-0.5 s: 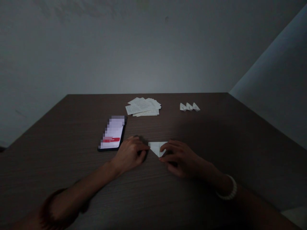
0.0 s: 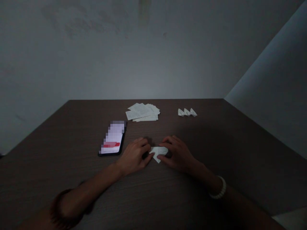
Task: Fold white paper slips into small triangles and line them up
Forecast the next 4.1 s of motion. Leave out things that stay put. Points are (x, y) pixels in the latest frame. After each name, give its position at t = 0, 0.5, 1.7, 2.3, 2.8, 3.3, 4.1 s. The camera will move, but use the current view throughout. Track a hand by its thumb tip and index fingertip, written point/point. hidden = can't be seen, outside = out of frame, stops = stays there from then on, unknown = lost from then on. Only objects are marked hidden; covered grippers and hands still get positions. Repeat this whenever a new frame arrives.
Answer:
left hand: (153, 153)/(150, 153) (153, 155)/(154, 151) (150, 157)/(156, 157) (149, 163)/(151, 162) (149, 164)/(149, 163) (148, 163)/(147, 163) (151, 164)/(156, 156)
right hand: (160, 157)/(159, 147) (160, 158)/(161, 151) (166, 154)/(160, 155) (160, 156)/(162, 156) (162, 156)/(153, 155) (173, 156)/(168, 154) (167, 155)/(158, 155)

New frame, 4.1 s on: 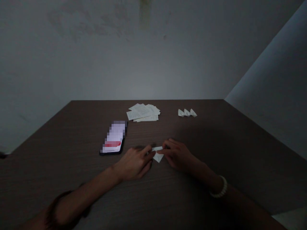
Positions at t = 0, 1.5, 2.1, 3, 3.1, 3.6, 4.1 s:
left hand: (150, 162)/(156, 155) (153, 151)/(152, 153) (152, 158)/(153, 160) (153, 157)/(153, 158) (152, 158)/(153, 160) (154, 153)/(149, 155) (154, 152)/(154, 153)
right hand: (166, 153)/(157, 154) (162, 152)/(164, 151) (164, 155)/(162, 156) (164, 156)/(163, 156) (165, 158)/(164, 157) (164, 152)/(165, 154) (163, 151)/(165, 152)

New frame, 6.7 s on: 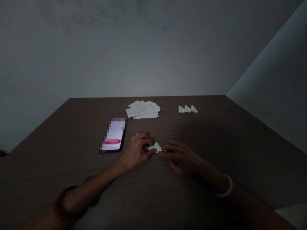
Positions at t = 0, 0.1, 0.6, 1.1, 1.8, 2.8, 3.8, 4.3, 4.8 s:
left hand: (155, 150)/(153, 147) (154, 149)/(154, 147) (146, 149)/(152, 147) (148, 152)/(151, 149) (152, 154)/(155, 151) (153, 151)/(155, 154) (150, 151)/(152, 150) stops
right hand: (170, 161)/(158, 155) (170, 161)/(159, 156) (169, 160)/(160, 156) (165, 155)/(167, 154) (165, 152)/(163, 151) (166, 153)/(159, 151) (166, 156)/(158, 155) (175, 153)/(172, 155) (164, 153)/(164, 148)

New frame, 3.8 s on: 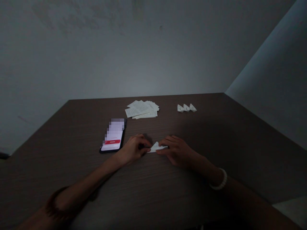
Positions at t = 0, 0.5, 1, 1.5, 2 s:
right hand: (165, 154)/(157, 153) (174, 151)/(171, 153) (163, 151)/(163, 146) (166, 147)/(165, 147) (166, 148)/(165, 149)

